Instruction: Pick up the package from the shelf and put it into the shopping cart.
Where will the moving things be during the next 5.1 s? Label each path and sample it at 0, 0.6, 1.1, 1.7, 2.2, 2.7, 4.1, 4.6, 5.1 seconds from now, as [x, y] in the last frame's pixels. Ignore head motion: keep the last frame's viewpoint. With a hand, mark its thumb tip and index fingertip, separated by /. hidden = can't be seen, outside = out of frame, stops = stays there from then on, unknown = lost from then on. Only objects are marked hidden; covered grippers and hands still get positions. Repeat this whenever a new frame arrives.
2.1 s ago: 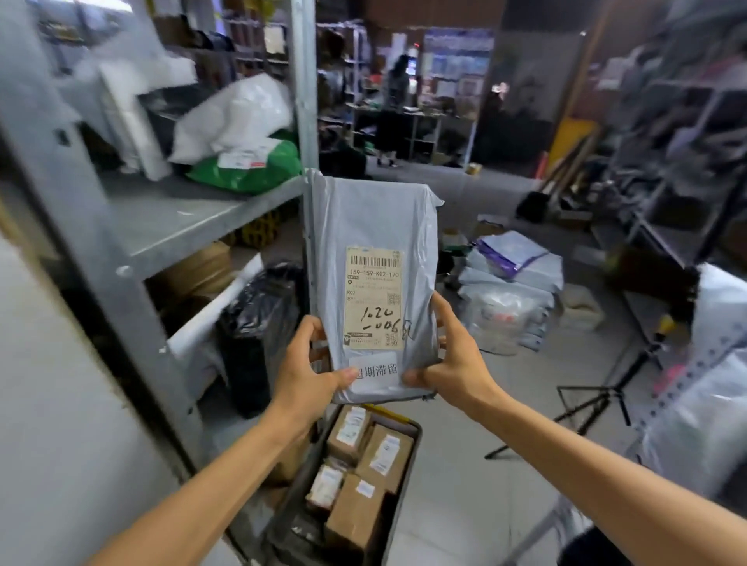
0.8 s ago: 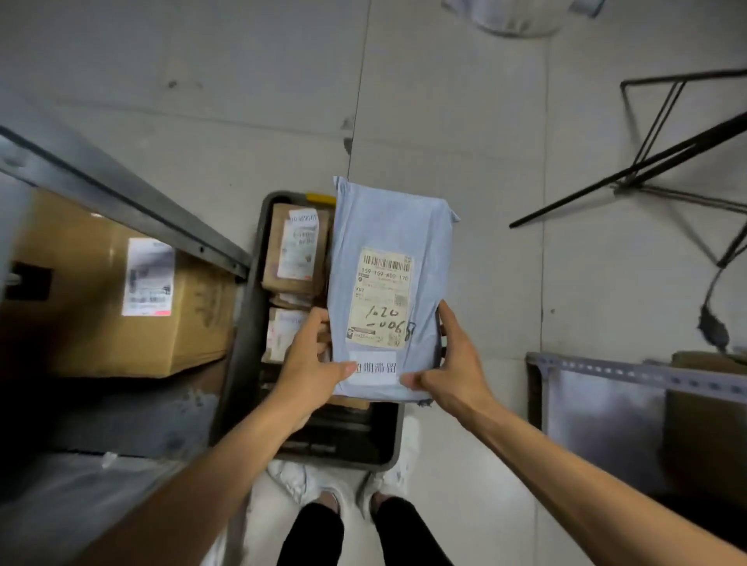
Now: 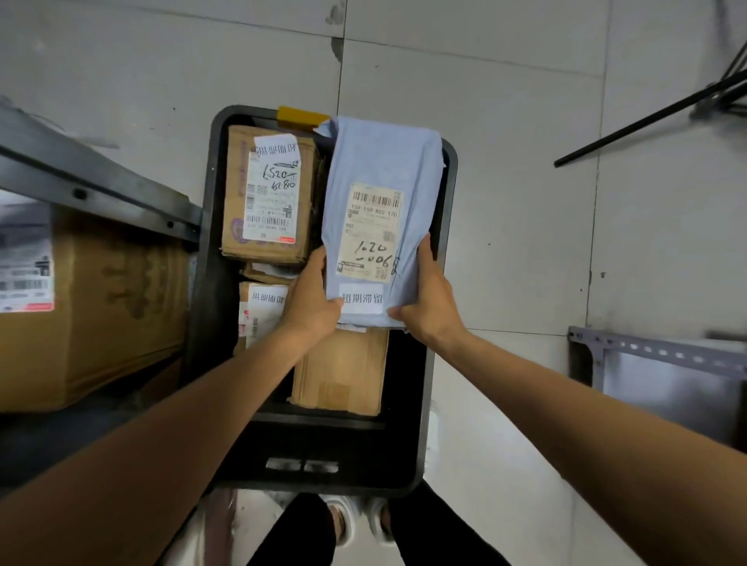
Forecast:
pale blue plastic mailer package: [379, 224] [389, 239] [389, 239] [389, 239] [389, 239] hidden hidden hidden hidden
left hand: [336, 300]/[334, 245] [374, 293]/[356, 200] unknown
right hand: [386, 309]/[423, 232] [450, 315]/[456, 194] unknown

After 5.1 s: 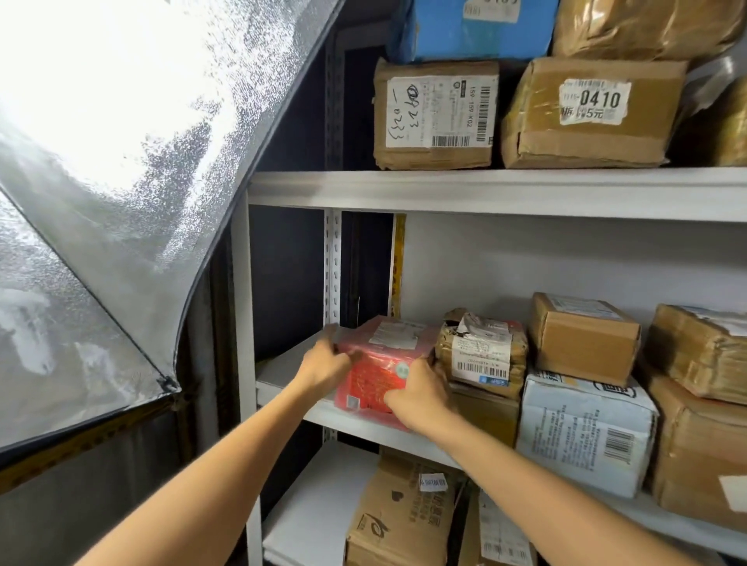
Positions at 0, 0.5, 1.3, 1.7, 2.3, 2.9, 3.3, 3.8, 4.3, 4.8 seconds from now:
red plastic-wrapped package: [383, 366] [375, 378] [376, 386] [372, 385] [364, 384] [358, 384] [399, 372] outside hidden hidden
left hand: [360, 353]/[341, 329] [354, 353]/[332, 365] [345, 384]/[328, 350] [352, 389]/[334, 348] [344, 408]/[334, 353] [346, 431]/[327, 355] [387, 453]/[342, 310] outside unknown
right hand: [393, 397]/[398, 374] [387, 379]/[422, 350] [367, 390]/[399, 359] [378, 405]/[391, 352] [366, 412]/[392, 345] [361, 434]/[381, 352] [411, 446]/[439, 312] outside unknown

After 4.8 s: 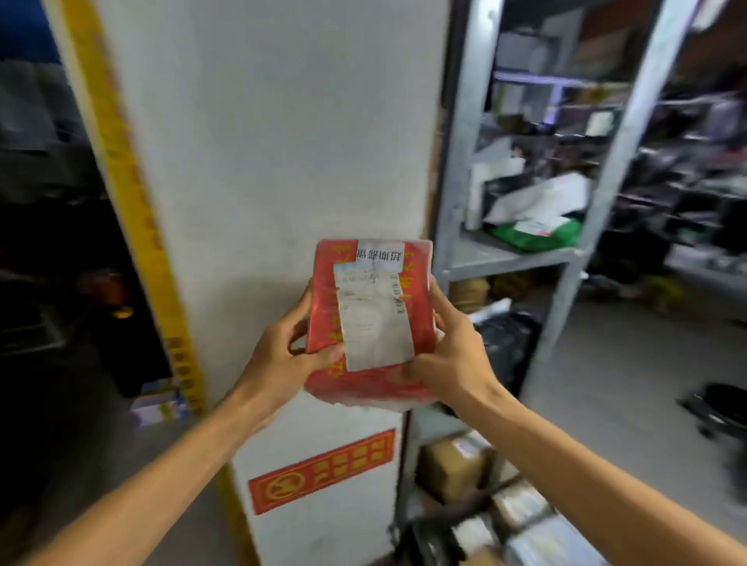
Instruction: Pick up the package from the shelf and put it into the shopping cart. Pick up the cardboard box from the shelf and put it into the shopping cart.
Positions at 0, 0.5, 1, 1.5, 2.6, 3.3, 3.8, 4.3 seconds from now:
red plastic-wrapped package: [371, 322] [574, 389] [551, 429] [491, 511] [484, 520] stops
left hand: [348, 352]/[326, 277] [550, 400]/[546, 347] [529, 429]/[540, 397] [472, 506]/[486, 480] [467, 511]/[483, 497] [503, 500]/[512, 494] [560, 426]/[568, 416] [512, 409]/[513, 389]
right hand: [403, 377]/[400, 278] [582, 437]/[628, 375] [547, 443]/[584, 426] [489, 518]/[521, 514] [488, 535]/[507, 530] [518, 508]/[529, 514] [585, 431]/[599, 428] [545, 412]/[546, 391]

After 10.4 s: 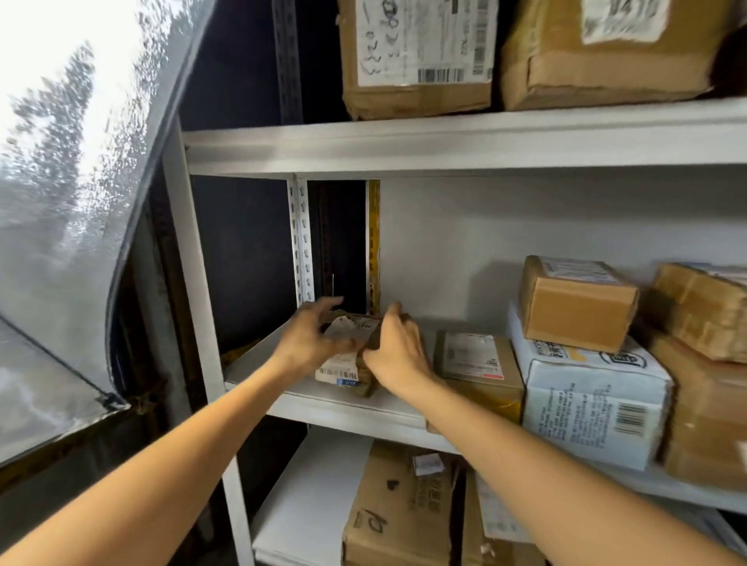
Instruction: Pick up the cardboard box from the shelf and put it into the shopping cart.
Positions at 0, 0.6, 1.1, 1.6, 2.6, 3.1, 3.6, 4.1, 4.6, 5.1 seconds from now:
cardboard box with yellow tape: [479, 373] [481, 385] [478, 393] [503, 354] [410, 321] [347, 313] [349, 308] [357, 308] stops
small brown box with white label: [577, 303] [577, 303] [577, 303] [577, 303] [577, 303] [577, 303] [577, 303] [577, 303] [573, 302] [591, 268]
left hand: [362, 345]/[344, 299] [457, 385]/[440, 374] [452, 426]/[428, 364] [499, 427]/[473, 335] [398, 336]/[380, 298] [331, 319]/[328, 307] [332, 325]/[308, 287] [493, 337]/[490, 287] [562, 258]/[545, 291] [574, 308]/[547, 257]
right hand: [366, 349]/[393, 298] [482, 390]/[477, 374] [487, 409]/[517, 350] [528, 370]/[527, 319] [414, 352]/[451, 317] [357, 334]/[373, 311] [363, 334]/[374, 299] [569, 329]/[566, 299] [608, 268]/[634, 274] [618, 319]/[650, 265]

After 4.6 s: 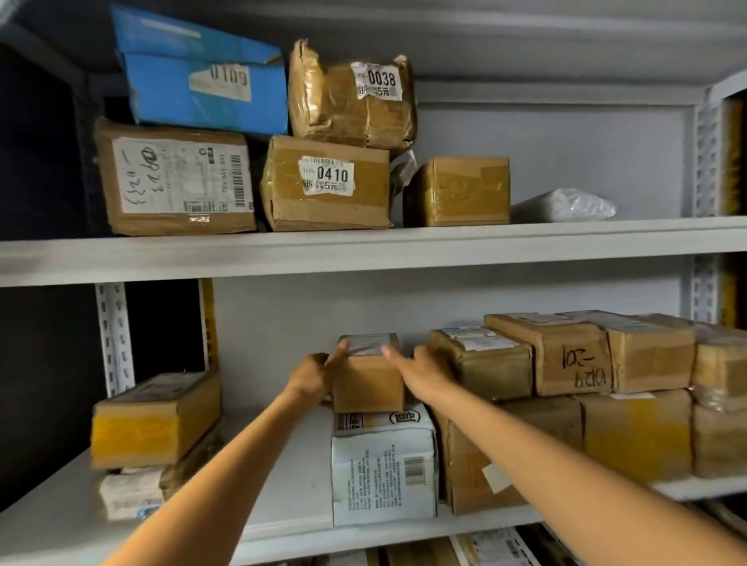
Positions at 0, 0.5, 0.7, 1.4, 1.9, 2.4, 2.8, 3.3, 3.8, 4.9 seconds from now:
small brown box with white label: [368, 373] [371, 344] [378, 341] outside hidden hidden hidden hidden hidden hidden
left hand: [350, 339]/[345, 368] [355, 383]/[338, 339] [363, 384]/[347, 339] [734, 449]/[691, 385] unknown
right hand: [380, 344]/[409, 343] [388, 385]/[412, 336] [400, 389]/[417, 318] outside unknown

